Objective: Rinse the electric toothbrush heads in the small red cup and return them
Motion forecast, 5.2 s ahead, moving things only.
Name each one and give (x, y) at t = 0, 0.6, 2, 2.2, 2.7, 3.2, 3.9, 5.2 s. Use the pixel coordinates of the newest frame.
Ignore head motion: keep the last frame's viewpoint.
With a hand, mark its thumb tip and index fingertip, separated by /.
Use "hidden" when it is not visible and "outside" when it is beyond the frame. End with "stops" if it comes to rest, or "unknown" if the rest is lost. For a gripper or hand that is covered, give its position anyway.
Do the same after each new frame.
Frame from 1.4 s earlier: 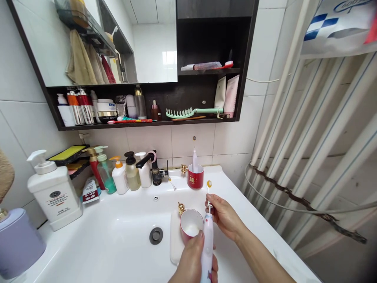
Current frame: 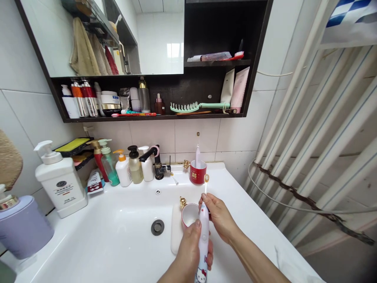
Hello Kitty electric toothbrush handle: (203, 245) (204, 244) (205, 241) (205, 241) (203, 205) (196, 207) (229, 167) (220, 162)
pink and blue gradient electric toothbrush handle: (198, 159) (198, 159) (198, 159) (198, 159) (198, 159) (198, 159) (198, 159) (192, 202)
red cup with gold handle: (190, 218) (190, 218) (190, 218) (190, 218) (190, 218) (198, 231) (231, 186) (220, 176)
red cup with gold handle: (198, 173) (198, 173) (198, 173) (198, 173) (198, 173) (198, 173) (198, 173) (198, 223)
brush head with yellow bristles: (206, 186) (208, 185) (211, 181) (210, 180) (225, 166) (195, 173) (231, 144) (221, 141)
brush head with grey bristles: (198, 140) (198, 140) (198, 140) (198, 140) (198, 140) (198, 140) (198, 140) (187, 169)
left hand: (196, 216)/(209, 230) (198, 218)/(208, 231) (199, 219)/(209, 235) (198, 220)/(210, 236) (190, 213)/(195, 213) (193, 237)/(200, 234) (232, 181)/(230, 179) (196, 226)/(199, 223)
right hand: (204, 194)/(202, 206) (206, 193)/(202, 204) (209, 191)/(203, 198) (209, 192)/(202, 198) (209, 191)/(206, 188) (194, 197)/(192, 195) (227, 160)/(224, 162) (191, 192)/(188, 188)

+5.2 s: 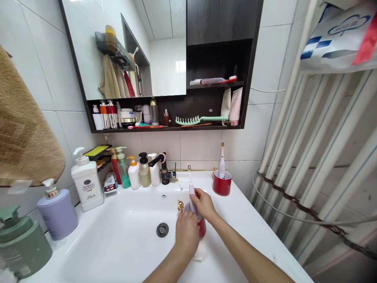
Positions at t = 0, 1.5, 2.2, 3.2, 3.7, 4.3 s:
pink and blue gradient electric toothbrush handle: (193, 204) (204, 233) (206, 236) (194, 228) (193, 220) (194, 221)
red cup with gold handle: (199, 224) (193, 216) stops
brush head with grey bristles: (190, 175) (210, 183) (209, 184) (195, 180) (185, 181) (185, 182)
left hand: (196, 226)/(199, 224) (197, 214)/(208, 231) (197, 216)/(210, 236) (187, 208)/(198, 224) (182, 204)/(196, 219) (183, 204)/(197, 215)
right hand: (192, 195)/(189, 191) (209, 191)/(205, 194) (209, 192)/(205, 196) (197, 185)/(197, 186) (186, 181)/(187, 181) (179, 184)/(180, 185)

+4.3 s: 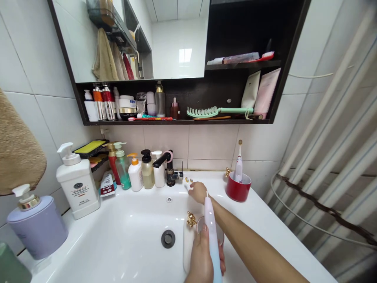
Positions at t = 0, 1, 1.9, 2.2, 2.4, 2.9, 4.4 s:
pink and blue gradient electric toothbrush handle: (212, 238) (235, 264) (233, 263) (232, 262) (231, 262) (231, 261) (218, 171)
red cup with gold handle: (214, 235) (214, 235) (214, 235) (214, 235) (214, 235) (214, 235) (224, 192)
brush head with pale green bristles: (188, 185) (245, 200) (242, 199) (242, 199) (239, 199) (239, 199) (220, 147)
left hand: (201, 222)/(218, 233) (224, 241)/(243, 274) (223, 241)/(243, 274) (222, 241)/(243, 274) (221, 241)/(241, 272) (222, 241)/(240, 269) (223, 193)/(224, 192)
right hand: (189, 188)/(190, 189) (241, 200)/(240, 206) (238, 202)/(237, 212) (237, 203)/(237, 213) (236, 204)/(236, 215) (233, 206)/(235, 219) (218, 171)/(217, 172)

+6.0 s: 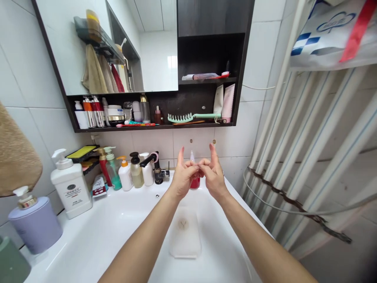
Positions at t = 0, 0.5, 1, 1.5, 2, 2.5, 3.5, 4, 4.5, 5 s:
Hello Kitty electric toothbrush handle: (213, 165) (213, 165) (215, 168) (216, 171) (188, 202) (177, 210) (190, 243) (193, 244) (193, 245) (175, 231)
red cup with gold handle: hidden hidden hidden (215, 188) (188, 226) (186, 223) (181, 215) stops
brush head with yellow bristles: (214, 144) (214, 144) (215, 147) (216, 149) (185, 173) (165, 164) (199, 189) (200, 188) (201, 189) (177, 182)
left hand: (197, 167)/(182, 149) (174, 161)/(193, 179) (178, 192)/(188, 210) (179, 209)/(183, 219) (188, 193)/(188, 191) (174, 190)/(173, 184) (187, 215)/(196, 227) (187, 217)/(197, 230) (190, 219)/(199, 234) (168, 202)/(177, 212)
right hand: (200, 165)/(209, 146) (224, 166)/(210, 182) unknown

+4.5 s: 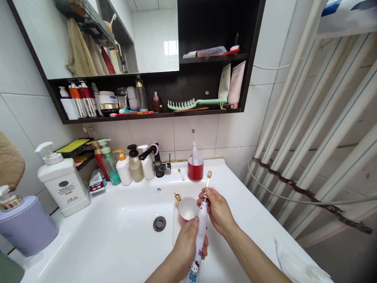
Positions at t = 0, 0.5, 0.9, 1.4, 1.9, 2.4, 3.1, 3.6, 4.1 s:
Hello Kitty electric toothbrush handle: (200, 241) (178, 225) (178, 215) (184, 220) (202, 236) (202, 237) (200, 237) stops
brush head with yellow bristles: (208, 182) (180, 175) (174, 175) stops
brush head with grey bristles: (181, 175) (182, 174) (182, 173) (183, 172) (210, 182) (208, 182) (205, 182) stops
left hand: (198, 215)/(207, 231) (172, 197)/(182, 207) (171, 195)/(182, 205) (180, 199)/(191, 210) (199, 216)/(206, 231) (199, 215)/(207, 229) (194, 212)/(206, 227) (194, 213)/(205, 225) (193, 213)/(203, 225)
right hand: (207, 187)/(205, 191) (180, 178)/(181, 179) (174, 173)/(176, 171) (184, 176)/(182, 177) (209, 185)/(209, 192) (205, 187)/(208, 196) (202, 189)/(205, 200) (200, 191)/(205, 202) (199, 191)/(206, 203)

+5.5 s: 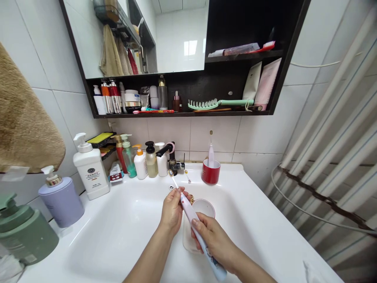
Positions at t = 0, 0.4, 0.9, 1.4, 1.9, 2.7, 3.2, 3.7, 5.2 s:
Hello Kitty electric toothbrush handle: (200, 234) (201, 234) (202, 231) (206, 229) (203, 202) (247, 170) (238, 160) stops
pink and blue gradient electric toothbrush handle: (211, 159) (211, 159) (211, 159) (211, 159) (211, 159) (211, 159) (211, 159) (211, 175) (216, 235)
red cup with gold handle: (204, 214) (204, 214) (204, 214) (204, 214) (205, 225) (244, 190) (236, 177) stops
red cup with gold handle: (210, 172) (210, 172) (210, 172) (210, 172) (210, 172) (210, 172) (210, 172) (215, 194) (205, 214)
brush head with grey bristles: (174, 181) (175, 180) (177, 181) (185, 174) (199, 170) (250, 144) (238, 139) (243, 140) (243, 140)
brush head with pale green bristles: (211, 138) (211, 138) (211, 138) (211, 138) (211, 138) (211, 138) (211, 138) (211, 152) (224, 181)
left hand: (181, 189)/(183, 189) (181, 189)/(183, 189) (183, 190)/(186, 191) (184, 191)/(189, 193) (203, 232)/(209, 226) (245, 188)/(246, 188) (231, 171)/(229, 166) (213, 197)/(217, 194) (211, 213)/(222, 231)
right hand: (194, 218)/(194, 230) (195, 219)/(194, 229) (195, 219)/(194, 228) (201, 207)/(197, 212) (201, 200)/(199, 197) (242, 171)/(238, 173) (234, 162)/(232, 165) (214, 173)/(215, 166) (225, 188)/(217, 192)

